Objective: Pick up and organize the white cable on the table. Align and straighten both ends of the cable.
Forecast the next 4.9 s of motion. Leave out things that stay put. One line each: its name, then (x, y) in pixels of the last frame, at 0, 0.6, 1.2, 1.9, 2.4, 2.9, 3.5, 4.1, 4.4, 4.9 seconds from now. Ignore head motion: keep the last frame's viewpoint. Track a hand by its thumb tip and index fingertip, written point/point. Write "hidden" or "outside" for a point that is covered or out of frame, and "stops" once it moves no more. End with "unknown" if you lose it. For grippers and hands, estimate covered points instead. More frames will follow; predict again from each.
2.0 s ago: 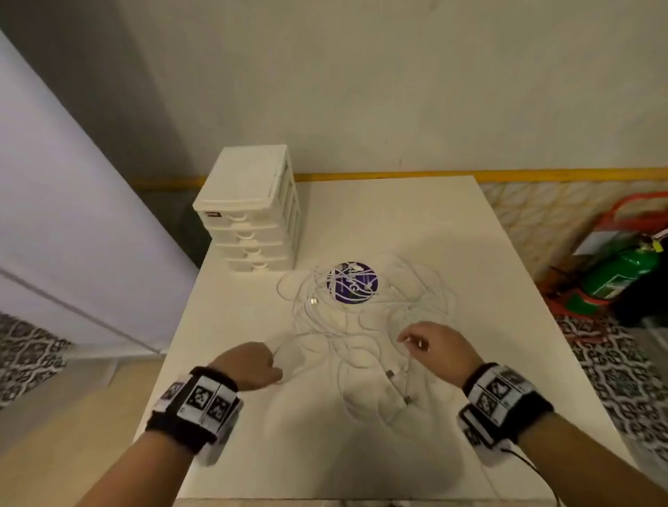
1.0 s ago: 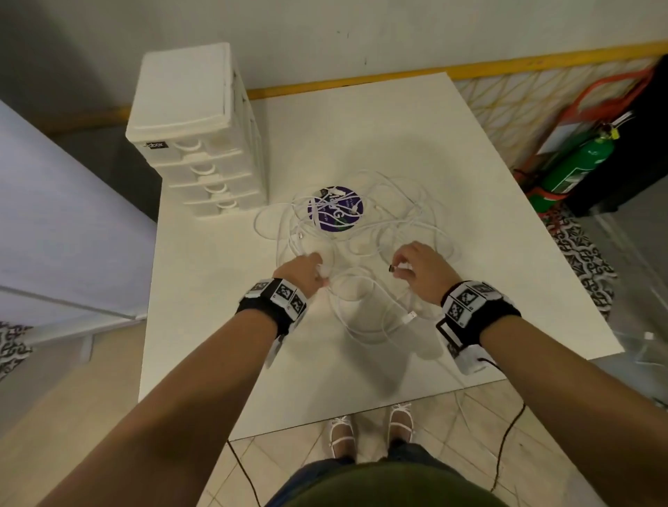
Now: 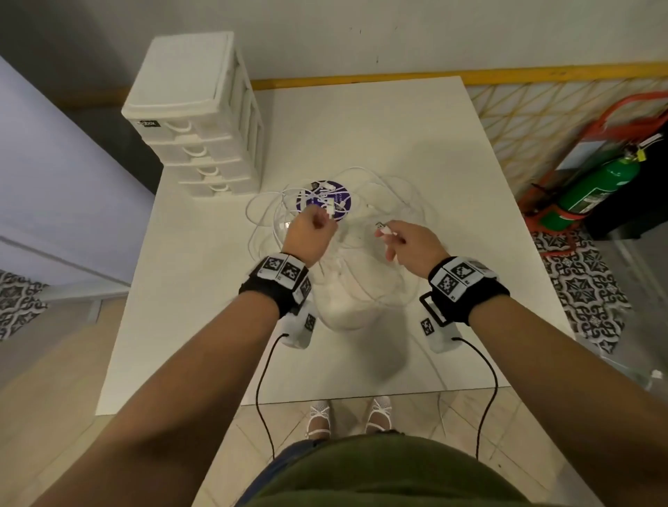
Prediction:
bunch of white USB cables: (344, 238) (332, 238) (315, 236) (310, 241) (308, 246) (306, 237) (325, 203) (374, 191) (390, 209) (384, 210)
left hand: (333, 221)/(328, 223) (239, 169)/(236, 188) (251, 224)/(256, 218) (248, 229)/(244, 223) (230, 193)/(227, 205) (224, 143)/(238, 138) (286, 83)/(298, 92) (372, 94)/(373, 108) (391, 109)/(401, 122) (391, 106)/(388, 95)
right hand: (385, 234)/(377, 235) (394, 196)/(387, 191) (353, 203)/(355, 202) (307, 153)/(313, 165) (307, 190)/(309, 187) (311, 191)/(318, 185) (367, 73)/(365, 75) (376, 103)/(374, 128) (395, 118)/(387, 142) (387, 120)/(376, 129)

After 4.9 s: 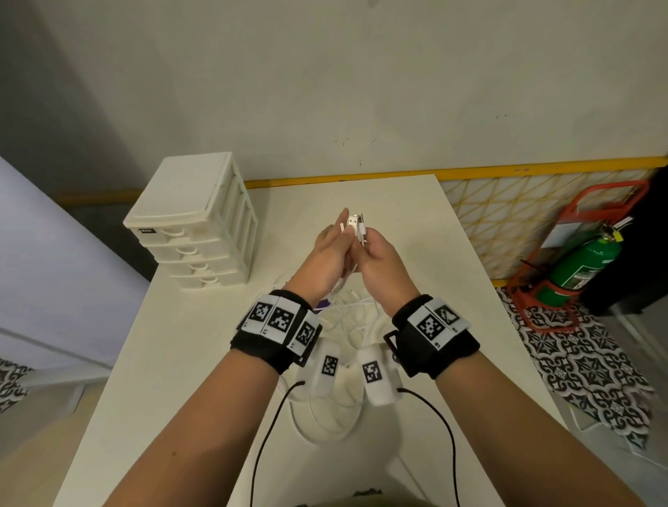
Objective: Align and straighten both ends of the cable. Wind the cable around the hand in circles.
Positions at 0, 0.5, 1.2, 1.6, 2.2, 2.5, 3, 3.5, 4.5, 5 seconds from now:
bunch of white USB cables: (353, 314) (324, 314) (322, 329) (331, 319) (323, 311) (335, 289) (319, 299) (320, 312) (316, 281) (310, 292)
left hand: (352, 223)/(353, 210) (320, 224)/(328, 233) (291, 233)/(268, 209) (323, 222)/(319, 262) (312, 201)/(293, 238) (281, 171)/(272, 213) (283, 184)/(273, 221) (298, 205)/(280, 240) (220, 166)/(239, 173) (298, 246)/(299, 262)
right hand: (350, 234)/(342, 241) (314, 247)/(304, 254) (313, 260)/(310, 271) (304, 258)/(308, 249) (305, 274)/(312, 276) (343, 274)/(348, 268) (328, 277)/(355, 216) (294, 258)/(291, 259) (320, 286)/(324, 292) (309, 291)/(320, 289)

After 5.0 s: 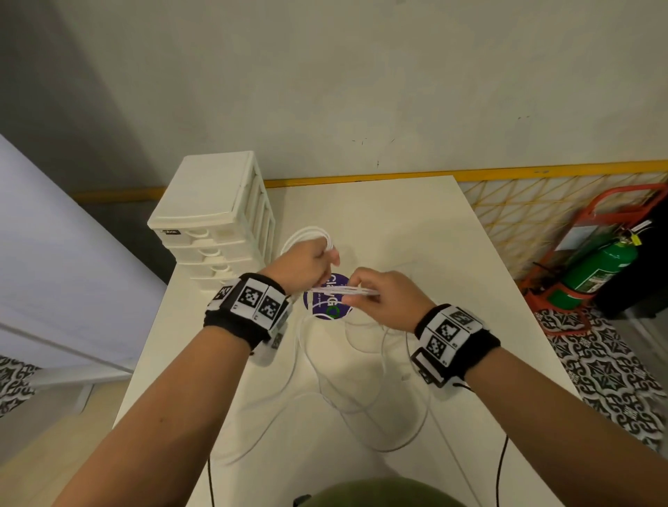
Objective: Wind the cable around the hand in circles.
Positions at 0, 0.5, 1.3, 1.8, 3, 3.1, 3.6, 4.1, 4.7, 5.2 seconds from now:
bunch of white USB cables: (344, 298) (377, 286) (375, 291) (357, 271) (380, 270) (378, 266) (378, 266) (365, 251) (340, 248) (352, 266)
left hand: (331, 251)/(333, 267) (361, 204)/(353, 240) (333, 169)/(332, 205) (259, 131)/(270, 151) (309, 176)/(312, 204) (282, 160)/(286, 187) (272, 151)/(275, 182) (345, 186)/(349, 230) (255, 137)/(287, 135) (357, 226)/(349, 266)
right hand: (344, 298)/(354, 295) (383, 275)/(390, 282) (374, 256)/(385, 220) (359, 290)/(358, 289) (383, 292)/(390, 286) (390, 288)/(394, 284) (405, 280)/(409, 272) (374, 227)/(366, 235) (346, 269)/(336, 264) (346, 248)/(355, 241)

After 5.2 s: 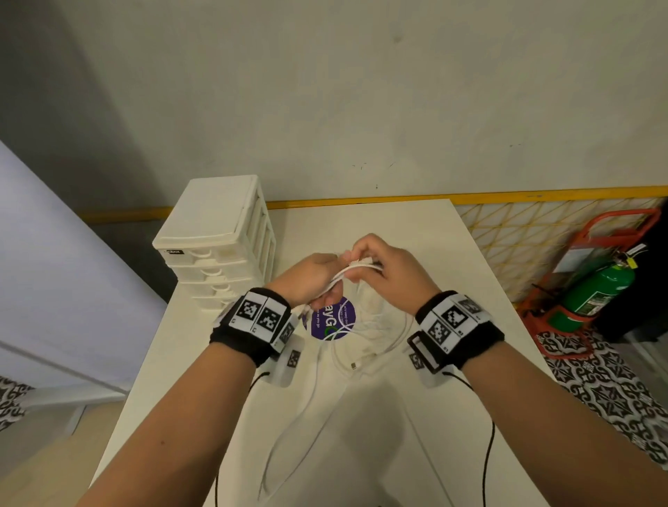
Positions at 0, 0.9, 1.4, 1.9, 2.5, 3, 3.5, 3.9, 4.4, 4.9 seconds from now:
bunch of white USB cables: (350, 287) (365, 278) (366, 291) (354, 290) (337, 275) (365, 278) (332, 248) (303, 239) (353, 280) (349, 256)
left hand: (355, 248)/(347, 287) (298, 190)/(294, 217) (271, 177)/(276, 204) (252, 174)/(256, 203) (344, 227)/(329, 251) (360, 233)/(357, 269) (269, 173)/(294, 186) (320, 212)/(323, 218) (376, 282)/(351, 295) (322, 193)/(339, 221)
right hand: (344, 269)/(352, 262) (386, 296)/(390, 274) (386, 306)/(398, 299) (403, 316)/(406, 288) (335, 262)/(346, 219) (374, 248)/(372, 257) (350, 278)/(348, 283) (333, 288)/(323, 280) (358, 265)/(364, 254) (385, 275)/(384, 286)

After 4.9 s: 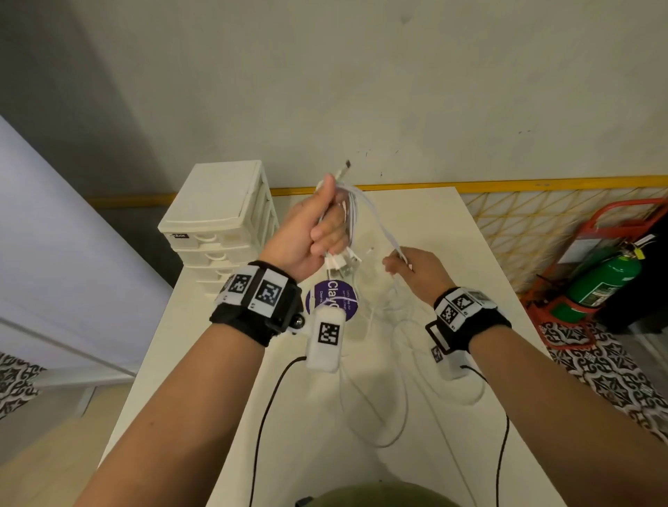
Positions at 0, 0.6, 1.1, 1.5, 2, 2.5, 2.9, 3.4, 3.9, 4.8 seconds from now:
bunch of white USB cables: (353, 240) (320, 220) (338, 236) (294, 211) (350, 261) (292, 222) (293, 212) (310, 227) (355, 253) (302, 219)
left hand: (326, 175)/(343, 203) (270, 166)/(298, 169) (311, 171)/(314, 211) (310, 189)/(317, 195) (372, 243)/(366, 268) (287, 194)/(280, 205) (204, 173)/(204, 181) (325, 200)/(323, 216) (378, 236)/(365, 262) (332, 210)/(329, 245)
right hand: (388, 261)/(387, 272) (381, 260)/(385, 263) (386, 252)/(386, 256) (346, 293)/(343, 294) (363, 243)/(371, 239) (398, 276)/(390, 270) (453, 283)/(440, 280) (403, 280)/(405, 236) (401, 205)/(390, 212) (351, 281)/(336, 269)

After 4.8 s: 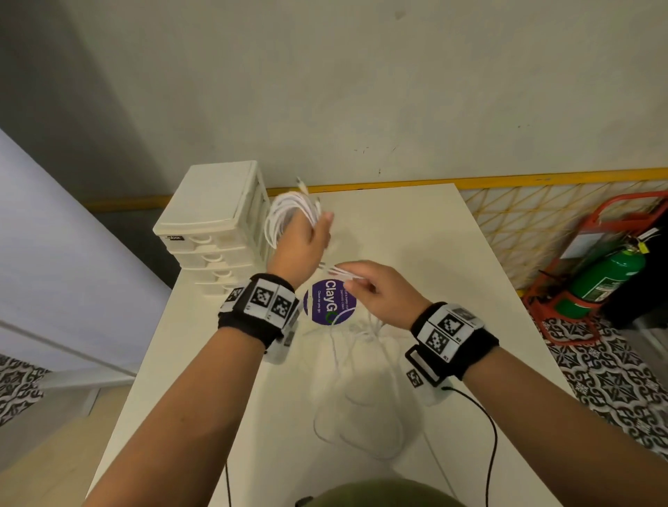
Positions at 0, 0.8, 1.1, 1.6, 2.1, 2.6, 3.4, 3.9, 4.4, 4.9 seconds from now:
bunch of white USB cables: (294, 220) (303, 224) (275, 212) (308, 225) (305, 230) (309, 255) (356, 247) (316, 209) (346, 259) (299, 222)
left hand: (325, 210)/(322, 245) (308, 194)/(304, 212) (264, 183)/(263, 202) (319, 198)/(315, 221) (323, 220)/(314, 242) (323, 255)/(313, 270) (363, 231)/(354, 272) (294, 154)/(318, 172) (368, 248)/(350, 278) (319, 213)/(301, 232)
right hand: (346, 281)/(330, 269) (382, 262)/(384, 277) (424, 267)/(414, 269) (413, 256)/(400, 222) (383, 265)/(367, 268) (415, 244)/(420, 230) (410, 177)/(395, 172) (365, 304)/(356, 298) (378, 246)/(369, 244) (393, 253)/(389, 225)

